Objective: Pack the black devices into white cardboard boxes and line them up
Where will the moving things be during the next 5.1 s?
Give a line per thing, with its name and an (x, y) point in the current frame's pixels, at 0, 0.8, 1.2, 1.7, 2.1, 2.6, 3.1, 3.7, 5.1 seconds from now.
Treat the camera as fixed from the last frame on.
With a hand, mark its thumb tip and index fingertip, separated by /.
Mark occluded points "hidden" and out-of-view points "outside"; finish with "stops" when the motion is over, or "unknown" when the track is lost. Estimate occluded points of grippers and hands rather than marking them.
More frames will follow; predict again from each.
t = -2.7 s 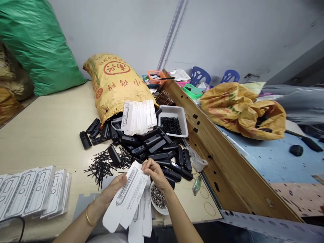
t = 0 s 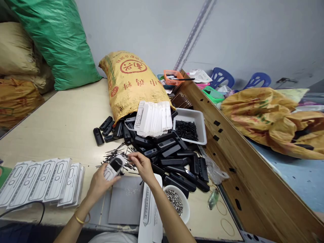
white cardboard box: (113, 169) (134, 172) (137, 178) (138, 180) (136, 174) (119, 179) (64, 187) stops
black plastic device: (116, 164) (132, 171) (134, 174) (137, 178) hidden hidden hidden hidden hidden
black plastic device: (98, 136) (98, 136) (98, 136) (98, 136) (98, 136) (98, 136) (98, 136) (95, 137) (134, 174)
left hand: (118, 175)/(111, 166) (134, 176)/(129, 158) (140, 184)/(138, 167) (138, 184)/(134, 170) (141, 181)/(135, 163) (124, 174)/(119, 165) (92, 152)/(89, 143) (95, 141)/(91, 140) (127, 166)/(131, 163)
right hand: (130, 161)/(125, 160) (141, 171)/(138, 171) (140, 168)/(139, 167) (146, 173)/(144, 168) (137, 178)/(136, 172) (141, 177)/(139, 166) (165, 183)/(164, 182) (174, 192)/(172, 192) (152, 181)/(149, 182)

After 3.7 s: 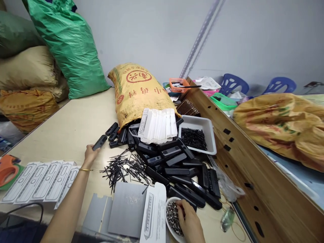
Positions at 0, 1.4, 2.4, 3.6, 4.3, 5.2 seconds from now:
white cardboard box: (153, 213) (153, 213) (153, 213) (153, 216) (138, 206) (138, 216)
black plastic device: (100, 142) (135, 182) (130, 179) (132, 168) stops
left hand: (100, 146)/(96, 145) (128, 172)/(133, 170) (125, 175)/(125, 167) (153, 200)/(162, 198) (145, 190)/(147, 174) (143, 194)/(133, 172)
right hand: (178, 206)/(176, 206) (153, 190)/(150, 191) (147, 193)/(148, 192) (162, 185)/(166, 188) (153, 180)/(153, 176) (145, 175)/(142, 180)

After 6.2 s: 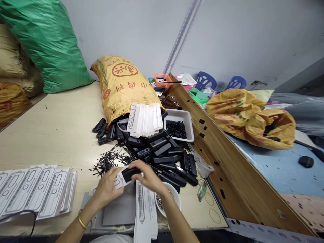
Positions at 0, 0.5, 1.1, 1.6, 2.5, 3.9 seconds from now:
white cardboard box: (118, 181) (122, 174) (127, 176) (124, 176) (48, 173) (34, 191)
black plastic device: (131, 173) (122, 174) hidden hidden hidden hidden
black plastic device: hidden hidden hidden hidden (144, 167) (130, 167)
left hand: (119, 184)/(122, 168) (125, 178)/(119, 161) (130, 183)/(130, 170) (127, 177)/(120, 160) (63, 165)/(52, 163) (129, 164)/(130, 159)
right hand: (134, 174)/(130, 168) (131, 163)/(131, 164) (130, 166)/(129, 163) (124, 179)/(122, 172) (157, 175)/(154, 174) (152, 180)/(153, 179)

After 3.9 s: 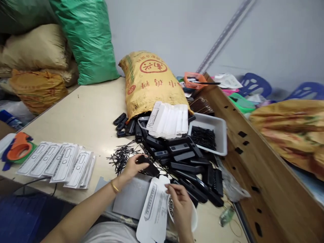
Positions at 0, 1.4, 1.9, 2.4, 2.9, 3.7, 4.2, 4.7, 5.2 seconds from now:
white cardboard box: (154, 208) (154, 208) (154, 208) (163, 207) (180, 192) (157, 198) (157, 188) (129, 160) (129, 160)
black plastic device: (148, 167) (138, 171) (137, 166) (138, 156) (151, 155) (151, 155) (151, 155) (151, 155) (158, 152)
left hand: (146, 163)/(147, 158) (132, 164)/(133, 160) (134, 167)/(133, 161) (139, 153)/(137, 150) (163, 188)/(169, 190) (154, 183)/(142, 162) (147, 194)/(147, 169) (127, 167)/(122, 159) (124, 167)/(124, 154)
right hand: (169, 186)/(170, 186) (151, 186)/(147, 188) (166, 192)/(165, 188) (167, 190)/(168, 189) (177, 178)/(176, 181) (157, 167)/(156, 171) (156, 169)/(152, 167) (156, 157)/(155, 154) (157, 159)/(155, 154)

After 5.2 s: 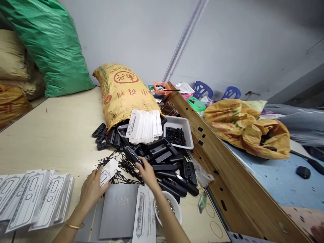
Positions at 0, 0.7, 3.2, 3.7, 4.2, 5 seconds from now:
white cardboard box: (52, 199) (52, 199) (63, 183) (71, 182) stops
white cardboard box: (29, 198) (29, 198) (53, 178) stops
white cardboard box: (108, 172) (116, 179) (33, 183) (36, 183) stops
black plastic device: (134, 158) (116, 178) hidden hidden hidden hidden
black plastic device: hidden hidden hidden (131, 153) (133, 152) (118, 181)
row of white boxes: (9, 194) (9, 194) (7, 189) (15, 185) stops
left hand: (106, 180)/(105, 166) (119, 184)/(112, 165) unknown
right hand: (138, 164)/(136, 159) (128, 168)/(128, 170) (58, 187)/(78, 170) (126, 181)/(123, 178) (161, 199)/(161, 203) (133, 189)/(133, 190)

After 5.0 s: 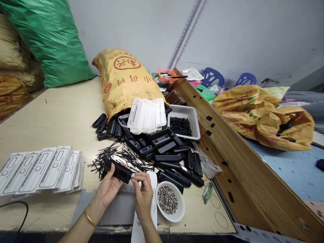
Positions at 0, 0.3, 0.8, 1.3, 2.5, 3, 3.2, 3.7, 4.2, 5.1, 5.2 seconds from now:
white cardboard box: (139, 223) (139, 223) (139, 223) (139, 223) (143, 207) (135, 198) (135, 199) (132, 204) (127, 202) (112, 168) (111, 171)
black plastic device: (118, 171) (121, 173) (122, 172) (120, 170) (119, 164) (126, 152) (126, 152) (126, 152) (126, 152) (136, 156) (130, 162)
left hand: (115, 165)/(120, 162) (116, 167)/(121, 163) (117, 167)/(122, 162) (116, 165)/(115, 158) (119, 156)/(121, 156) (142, 188)/(148, 191) (140, 186)/(138, 171) (138, 183)/(129, 167) (129, 179)/(122, 165) (109, 175)/(111, 160) (111, 177)/(114, 162)
right hand: (135, 179)/(134, 179) (136, 178)/(135, 179) (136, 177)/(135, 179) (136, 181)/(134, 181) (153, 187)/(153, 181) (152, 171)/(158, 173) (151, 173)/(152, 170) (144, 174)/(142, 174) (141, 174)/(139, 174) (143, 153)/(141, 154) (139, 156)/(137, 157)

